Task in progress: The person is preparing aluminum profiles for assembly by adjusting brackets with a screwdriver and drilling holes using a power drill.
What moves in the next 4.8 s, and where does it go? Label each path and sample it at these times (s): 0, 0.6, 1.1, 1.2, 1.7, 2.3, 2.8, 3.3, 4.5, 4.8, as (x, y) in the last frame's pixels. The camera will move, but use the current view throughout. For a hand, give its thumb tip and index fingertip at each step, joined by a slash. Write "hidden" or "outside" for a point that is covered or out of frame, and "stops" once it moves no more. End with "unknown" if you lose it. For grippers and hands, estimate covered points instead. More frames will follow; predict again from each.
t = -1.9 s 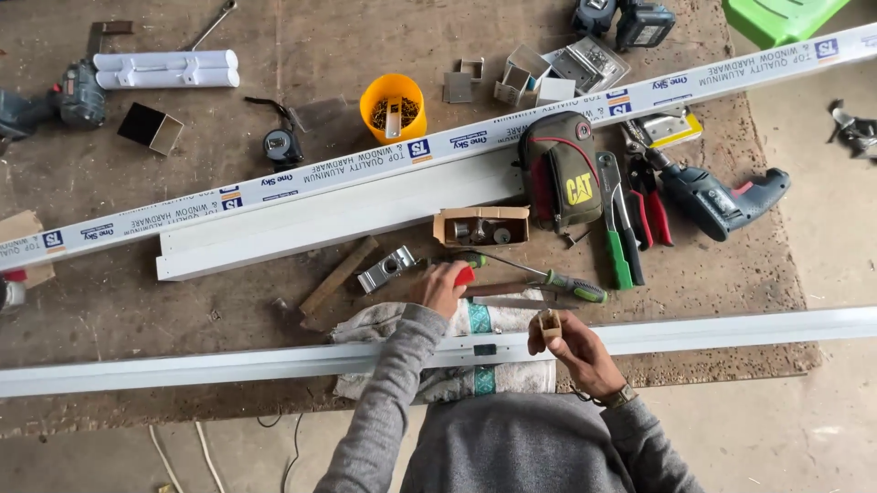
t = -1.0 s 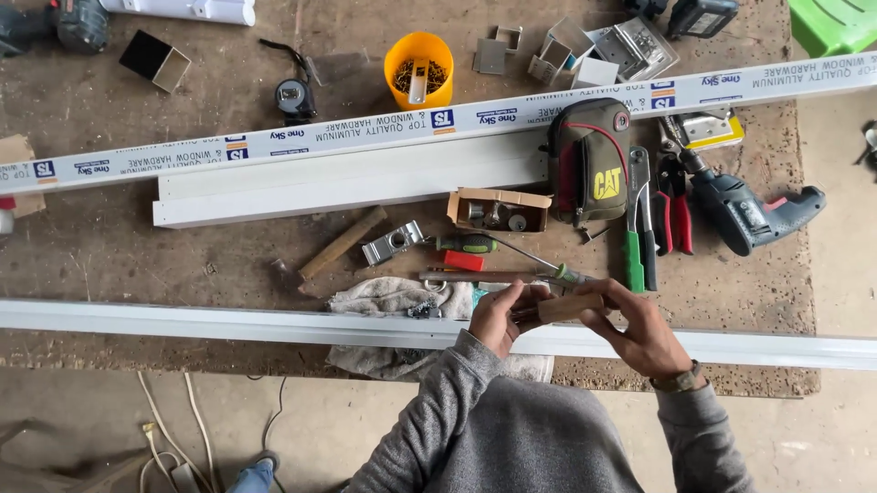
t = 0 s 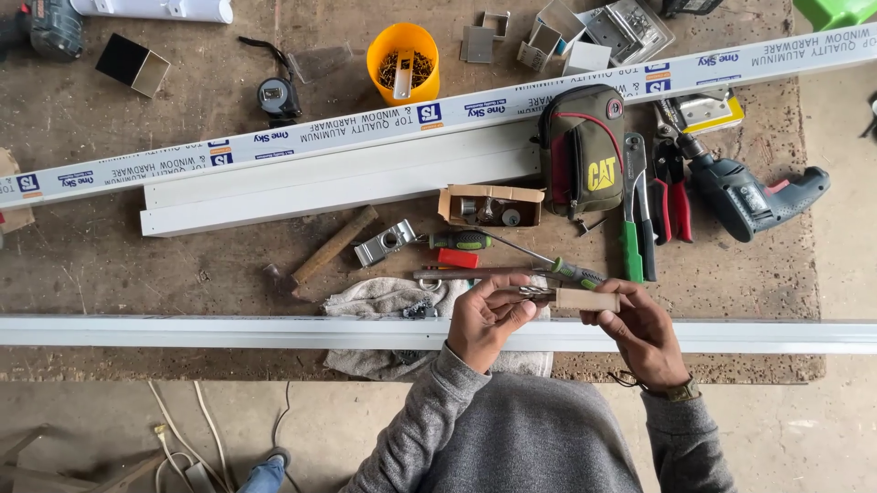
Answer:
small tan drill bit case: (586, 300) (582, 301) (580, 303) (580, 302) (576, 304) (572, 306) (571, 307) (570, 307) (584, 305) (604, 290)
left hand: (533, 305)/(527, 279) (529, 295)/(528, 281) (530, 298)/(524, 280) (528, 295)/(523, 279) (523, 291)/(520, 281) (523, 291)/(517, 284) (526, 291)/(519, 273) (525, 290)/(520, 275) (530, 311)/(528, 292) (557, 313)/(558, 291)
right hand: (601, 311)/(596, 285) (598, 313)/(594, 286) (596, 315)/(595, 290) (595, 315)/(595, 292) (589, 318)/(593, 297) (585, 322)/(589, 303) (584, 327)/(590, 310) (582, 330)/(591, 313) (604, 324)/(597, 297) (629, 308)/(622, 278)

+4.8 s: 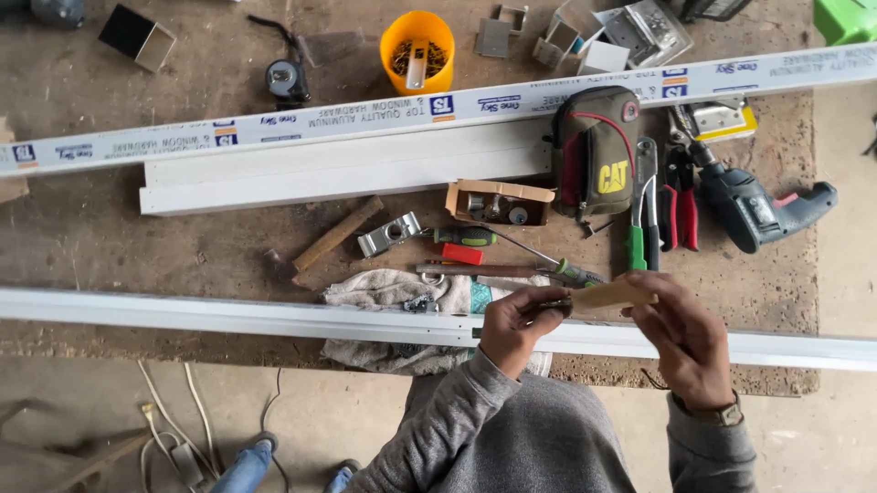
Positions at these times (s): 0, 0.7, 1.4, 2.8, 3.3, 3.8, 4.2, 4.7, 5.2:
small tan drill bit case: (612, 296) (607, 307) (594, 310) (584, 245) stops
dark blue corded power drill: (748, 208) (748, 208) (748, 208) (830, 210) (868, 300) (763, 311) (708, 306) (701, 301) (744, 259)
black chuck key: (592, 229) (592, 229) (592, 229) (592, 229) (592, 229) (592, 229) (592, 229) (592, 229) (685, 231)
silver drill bit: hidden hidden hidden hidden hidden (660, 197) (644, 200) (637, 198) (757, 164)
left hand: (562, 316)/(565, 294) (563, 302)/(565, 298) (507, 237)/(508, 239) (584, 241)/(566, 245) (817, 224)/(824, 240) (737, 224)/(733, 244) (708, 221)/(698, 248) (690, 232)/(684, 242) (595, 243)/(591, 240)
right hand: (636, 315)/(632, 285) (635, 317)/(630, 292) (600, 326)/(590, 287) (784, 239)/(828, 197) (853, 354)/(866, 258) (761, 348)/(782, 287) (732, 318)/(687, 307) (736, 318)/(689, 301) (726, 307)/(743, 255)

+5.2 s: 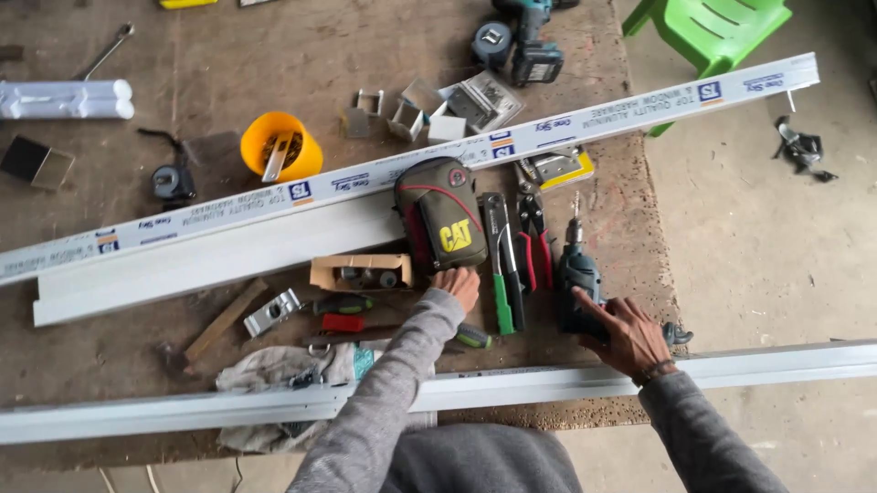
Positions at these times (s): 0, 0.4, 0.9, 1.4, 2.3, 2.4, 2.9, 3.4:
dark blue corded power drill: (582, 292) (587, 304) (589, 308) (590, 315) (588, 326) (589, 323) stops
black chuck key: (533, 273) (604, 265) (587, 235) (591, 247) (569, 256) (574, 256) (593, 246) (578, 257)
silver drill bit: (577, 204) (569, 203) (573, 210) (577, 216) (549, 237) (554, 233) (540, 223) hidden
left hand: (473, 289)/(470, 286) (586, 263)/(592, 258) (580, 247)/(564, 234) (587, 259)/(571, 239) (555, 251)/(562, 246) (557, 247)/(561, 244) (547, 232)/(545, 237) (480, 294)/(470, 299)
right hand: (580, 339)/(581, 288) (601, 264)/(592, 261) (593, 226)/(591, 230) (599, 237)/(591, 245) (579, 249)/(578, 249) (585, 237)/(580, 266) (587, 230)/(587, 240) (579, 266)/(580, 256)

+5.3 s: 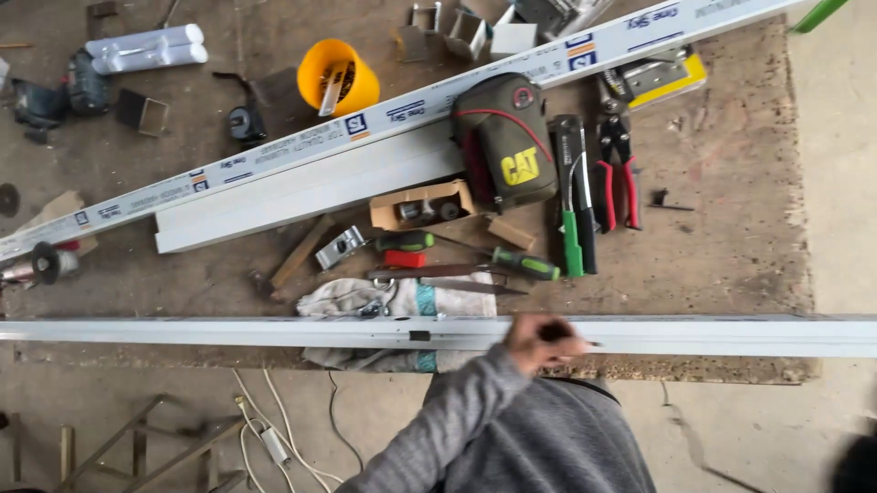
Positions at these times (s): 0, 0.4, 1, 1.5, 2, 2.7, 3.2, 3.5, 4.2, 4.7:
dark blue corded power drill: hidden (635, 415) (501, 400) (506, 395) (528, 402) (543, 412) (562, 397) (544, 399) (525, 403) (529, 399)
thin dark drill bit: (589, 344) (507, 326) (467, 300) hidden hidden hidden hidden hidden (454, 290) (430, 304)
left hand: (577, 344)/(567, 344) (502, 324)/(506, 318) (470, 308)/(471, 290) (462, 308)/(510, 299) (513, 339)/(494, 351) (502, 314)/(509, 309) (451, 253)/(439, 249) (459, 256)/(444, 268) (440, 279)/(448, 285) (432, 306)/(443, 315)
right hand: (801, 467)/(825, 411) (635, 448)/(631, 374) (474, 420)/(486, 339) (480, 424)/(497, 342) (558, 406)/(551, 393) (532, 457)/(553, 422) (570, 418)/(561, 395) (545, 451)/(553, 409) (516, 473)/(538, 407) (533, 480)/(545, 402)

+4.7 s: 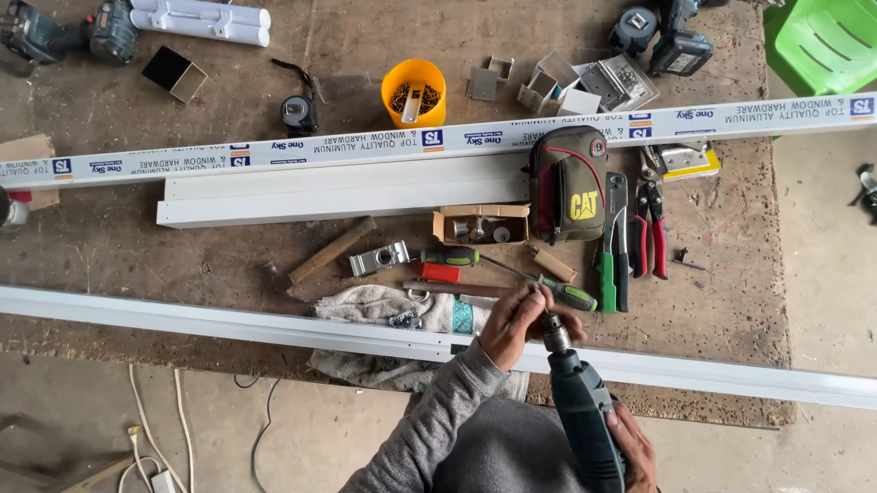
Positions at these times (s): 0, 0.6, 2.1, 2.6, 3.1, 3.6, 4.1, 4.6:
dark blue corded power drill: (584, 414) (594, 402) (524, 421) (509, 421) (519, 412) (515, 421) (501, 427) (523, 418)
long green-handled screwdriver: (551, 286) (551, 286) (551, 286) (537, 283) (697, 271) (680, 258) stops
short green-handled screwdriver: (449, 256) (449, 256) (449, 256) (449, 256) (449, 256) (449, 256) (500, 264) (667, 273)
thin dark drill bit: (540, 297) hidden (453, 325) (417, 334) (426, 334) (425, 350) (428, 344) (432, 337)
left hand: (544, 299)/(551, 310) (552, 273)/(575, 297) (500, 351)/(483, 370) (459, 349)/(443, 370) (467, 348)/(453, 369) (467, 360)/(456, 383) (457, 365)/(445, 387) (475, 354)/(461, 374)
right hand: (608, 488)/(615, 412) (566, 445)/(626, 383) (529, 475)/(524, 408) (561, 299)/(548, 280) (683, 301)/(692, 284) (473, 270)/(455, 254) (531, 282)/(518, 260) (654, 293)/(664, 304)

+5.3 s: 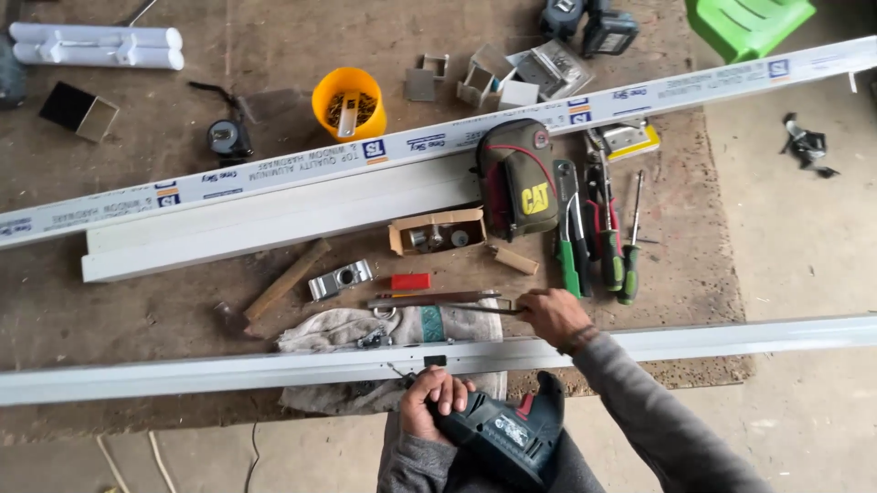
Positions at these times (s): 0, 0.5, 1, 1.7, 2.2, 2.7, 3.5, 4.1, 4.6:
dark blue corded power drill: (500, 434) (515, 431) (510, 429) (520, 431) (522, 431) (538, 425) (562, 427) (504, 486) (518, 457)
flat gray metal file: (482, 308) (644, 210) (638, 229) stops
rusty brown metal file: (432, 299) (432, 299) (439, 299) (647, 237) stops
yellow pencil: hidden hidden (433, 288) (433, 288) (431, 286) (633, 243) (617, 241) stops
thin dark drill bit: (396, 370) (410, 363) (408, 366) (417, 361) (424, 361) (439, 352) (488, 324) (459, 365) (463, 350)
left hand: (443, 375)/(431, 398) (458, 372)/(447, 395) (456, 372)/(444, 395) (464, 369)/(453, 392) (471, 371)/(458, 393) (487, 366)/(475, 387) (537, 336)/(527, 355) (499, 400)/(487, 415) (512, 384)/(492, 399)
right hand: (519, 312)/(523, 309) (601, 248)/(602, 245) (465, 302)/(465, 296) (497, 293)/(493, 286) (476, 282)/(469, 275) (619, 188)/(626, 187) (547, 465)/(580, 396) outside/(525, 467) outside/(528, 447)

